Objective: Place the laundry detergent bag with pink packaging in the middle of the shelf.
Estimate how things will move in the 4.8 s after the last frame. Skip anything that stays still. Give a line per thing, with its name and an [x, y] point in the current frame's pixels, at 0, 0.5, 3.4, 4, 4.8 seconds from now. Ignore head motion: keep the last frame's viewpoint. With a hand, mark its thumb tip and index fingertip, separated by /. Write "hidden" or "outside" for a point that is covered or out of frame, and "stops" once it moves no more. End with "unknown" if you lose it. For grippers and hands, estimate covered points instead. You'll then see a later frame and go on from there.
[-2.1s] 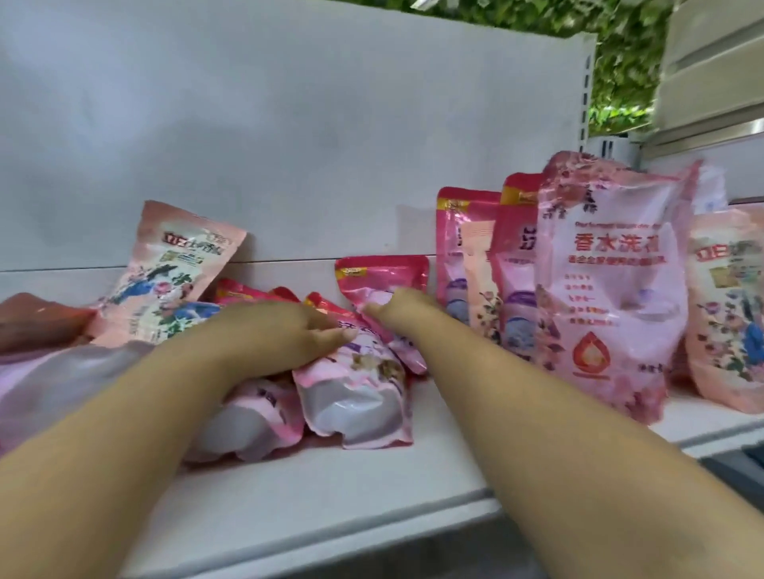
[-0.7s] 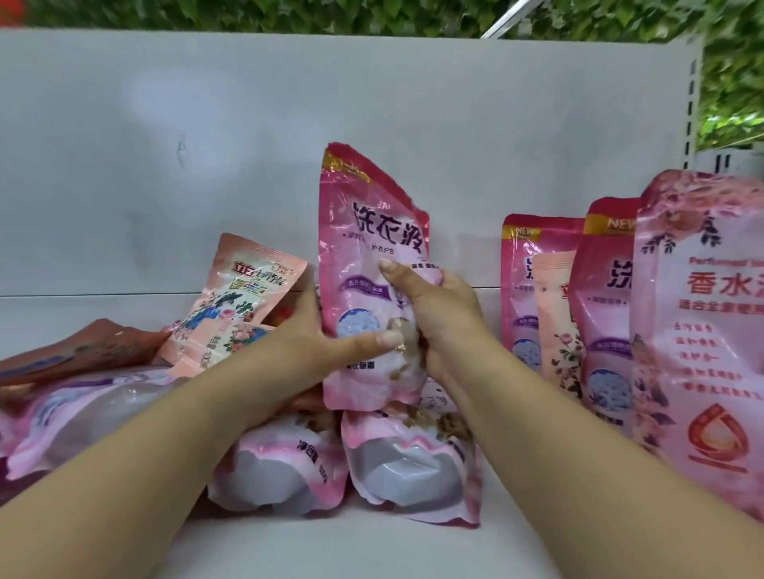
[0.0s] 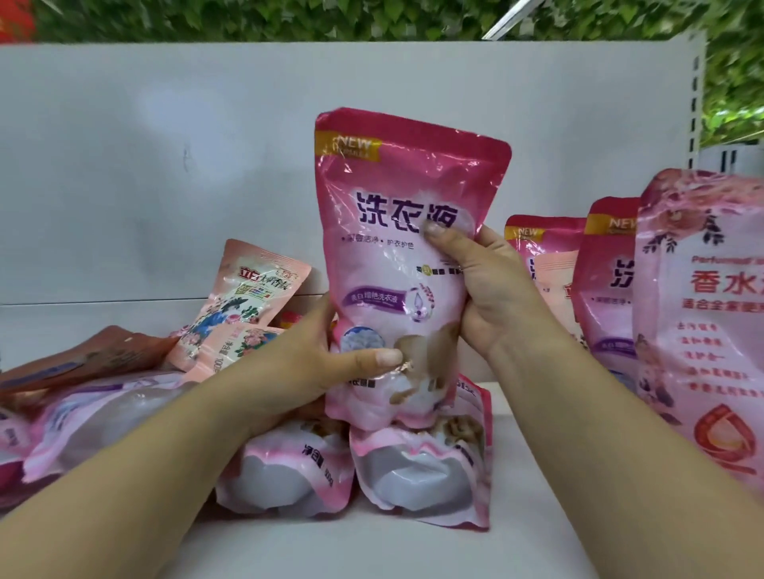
pink laundry detergent pouch with baby picture: [400, 269] [405, 274] [511, 267] stops
pink laundry detergent pouch with baby picture: [424, 460] [424, 460] [416, 476] [379, 381] [405, 354]
left hand: [412, 362]/[393, 304] [419, 343]/[386, 286] [410, 428]/[390, 404] [410, 372]/[402, 338] [366, 311]/[380, 317]
right hand: [414, 227]/[430, 219] [373, 261]/[424, 236] [401, 384]/[455, 400] [337, 300]/[393, 155] [438, 206]/[434, 242]

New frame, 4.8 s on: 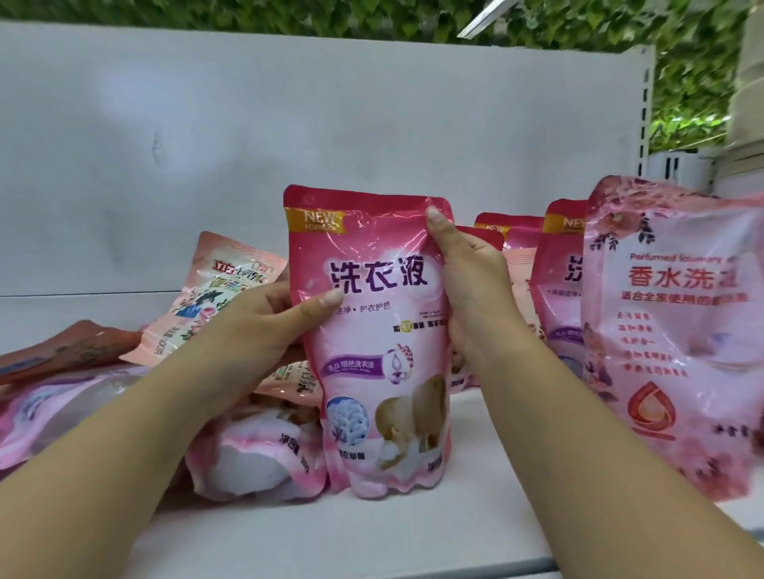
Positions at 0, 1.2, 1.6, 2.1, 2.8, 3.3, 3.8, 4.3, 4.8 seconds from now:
pink laundry detergent pouch with baby picture: [376, 340] [430, 325] [424, 241] stops
small peach floral detergent pouch: [227, 358] [227, 358] [227, 358] [285, 372] [309, 284] [321, 268] [327, 329] [420, 356] [423, 358]
left hand: [341, 303]/[355, 309] [367, 368]/[389, 342] [350, 298]/[326, 296] [342, 379]/[308, 337] [325, 277]/[328, 289] [362, 316]/[365, 257] [315, 286]/[323, 262] [371, 398]/[362, 371] [359, 391]/[370, 354]
right hand: [409, 204]/[407, 238] [417, 302]/[438, 296] [431, 243]/[481, 183] [318, 323]/[331, 353] [388, 218]/[396, 218] [348, 244]/[344, 259] [341, 274]/[346, 278] [427, 236]/[440, 234] [406, 253]/[422, 240]

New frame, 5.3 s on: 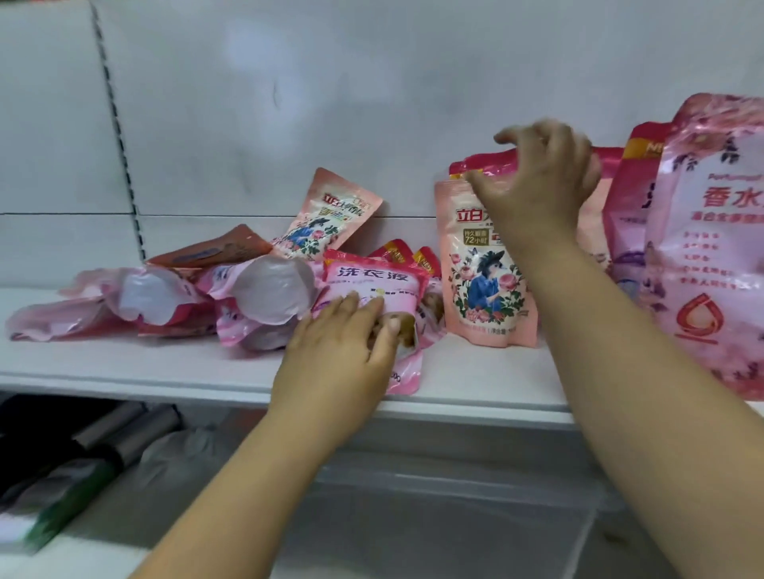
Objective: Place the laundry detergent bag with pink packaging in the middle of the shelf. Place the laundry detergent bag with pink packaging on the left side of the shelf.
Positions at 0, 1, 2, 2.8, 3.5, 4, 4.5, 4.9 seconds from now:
pink laundry detergent pouch with baby picture: [370, 316] [357, 352] [393, 380] [538, 251] [566, 248] [541, 240] stops
pink laundry detergent pouch with baby picture: [430, 298] [430, 298] [430, 298] [430, 298] [430, 298] [430, 298] [407, 300] [358, 240]
left hand: [397, 316]/[386, 286] [375, 398]/[354, 322] [465, 428]/[396, 380] [543, 257]/[494, 222] [535, 329]/[500, 287] [273, 321]/[296, 272] [274, 307]/[293, 255] [228, 187]/[290, 270]
right hand: [472, 167]/[497, 136] [327, 288]/[387, 284] [449, 301]/[390, 317] [545, 224]/[558, 224] [564, 262]/[604, 232] [396, 254]/[428, 249] [396, 295]/[416, 292] [365, 227]/[371, 204]

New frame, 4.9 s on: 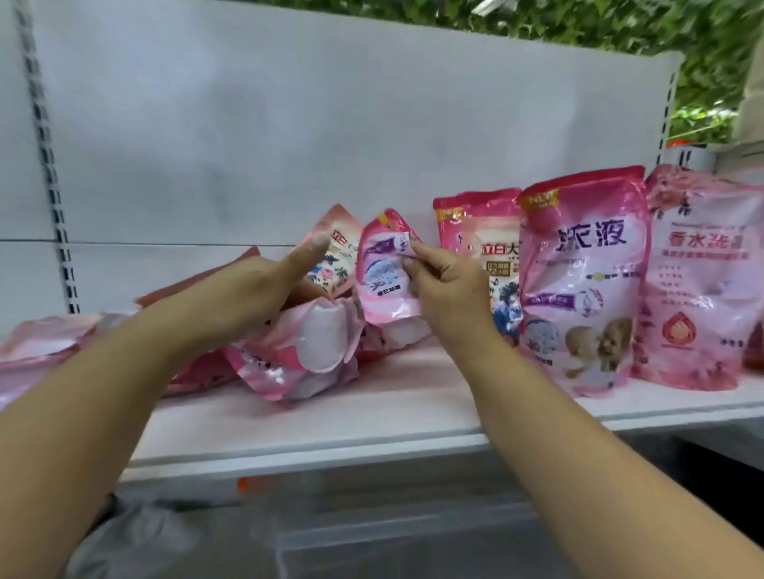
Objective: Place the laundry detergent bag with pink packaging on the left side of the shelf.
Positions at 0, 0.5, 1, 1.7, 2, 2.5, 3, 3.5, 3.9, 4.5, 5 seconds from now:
pink laundry detergent pouch with baby picture: [466, 221] [466, 221] [466, 221] [406, 292] [407, 303] [425, 308] [450, 268] [440, 270] [463, 216] [511, 209] [511, 209]
pink laundry detergent pouch with baby picture: [389, 272] [373, 176] [369, 203] [295, 197] [294, 196] [283, 197] [284, 197] [292, 194] [291, 196] [294, 198] [285, 194]
left hand: [333, 226]/[345, 308] [355, 140]/[374, 204] [345, 174]/[350, 218] [277, 179]/[269, 205] [277, 180]/[271, 204] [275, 181]/[271, 204] [278, 183]/[274, 206] [280, 184]/[277, 209] [281, 184]/[275, 210] [281, 185]/[273, 211] [279, 182]/[275, 200]
right hand: [402, 260]/[401, 237] [341, 184]/[338, 185] [382, 175]/[380, 167] [352, 265]/[416, 237] [378, 251]/[410, 253] [364, 291]/[362, 290] [424, 218]/[422, 218] [450, 166]/[451, 168] [464, 112]/[469, 118] [506, 130]/[511, 135] [411, 187]/[433, 179]

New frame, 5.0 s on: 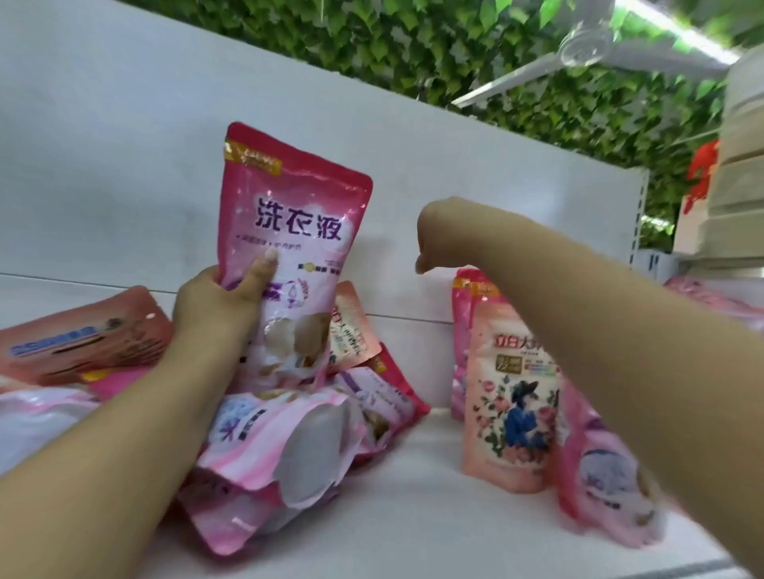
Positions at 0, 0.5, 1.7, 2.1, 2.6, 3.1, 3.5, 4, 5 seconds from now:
pink laundry detergent pouch with baby picture: [286, 263] [279, 261] [274, 270] [277, 271] [277, 267] [282, 268] [267, 267] [311, 285] [389, 240]
pink laundry detergent pouch with baby picture: [380, 404] [373, 402] [382, 410] [384, 408] [388, 373] [384, 398] [401, 340] [377, 355] [367, 357]
left hand: [272, 240]/[261, 258] [271, 241]/[255, 263] [271, 243]/[261, 282] [271, 247]/[261, 283] [270, 246]/[265, 280] [274, 247]/[268, 280] [260, 245]/[254, 278] [307, 258]/[297, 295] [366, 306]/[357, 286]
right hand: [417, 261]/[443, 258] [334, 358]/[345, 385] [355, 344]/[399, 367] [387, 374]/[385, 373] [386, 339]/[397, 319] [384, 360]/[386, 381] [418, 293]/[413, 296] [386, 288]/[380, 303] [366, 277]/[350, 288]

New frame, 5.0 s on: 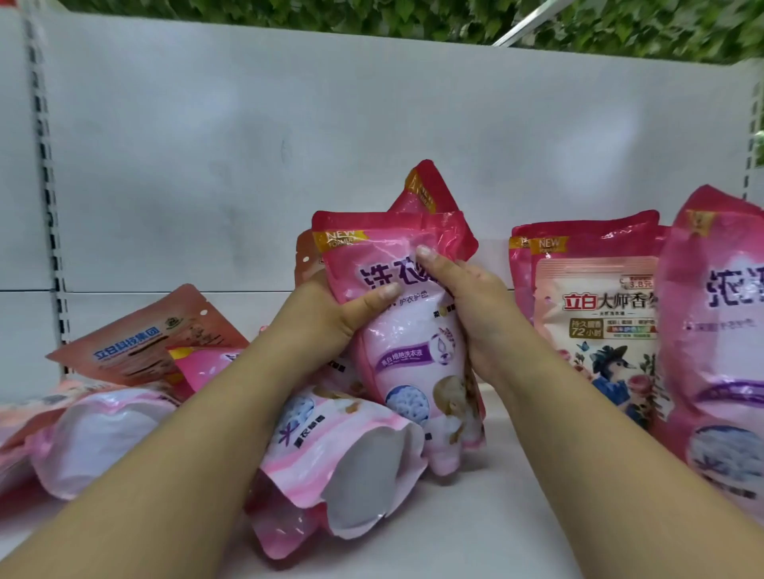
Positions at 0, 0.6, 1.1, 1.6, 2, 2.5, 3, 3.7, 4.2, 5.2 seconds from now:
pink laundry detergent pouch with baby picture: [424, 203] [360, 200] [307, 266] [316, 258] [319, 259] [321, 260] [325, 259] [324, 262] [318, 261] [446, 298]
pink laundry detergent pouch with baby picture: [403, 334] [399, 322] [458, 301] [450, 311] [410, 312] [443, 310] [432, 316] [443, 314] [442, 312] hidden
left hand: [406, 280]/[398, 260] [352, 256]/[330, 269] [300, 221]/[294, 275] [302, 225]/[296, 267] [293, 217]/[291, 263] [287, 213]/[289, 258] [297, 216]/[299, 255] [291, 214]/[296, 255] [280, 212]/[293, 255] [417, 320]/[410, 335]
right hand: [405, 249]/[391, 263] [381, 303]/[392, 305] [457, 289]/[491, 289] [458, 292]/[481, 300] [418, 288]/[416, 289] [467, 281]/[463, 299] [452, 279]/[456, 300] [489, 282]/[463, 294] [482, 280]/[459, 290] [452, 250]/[478, 247]

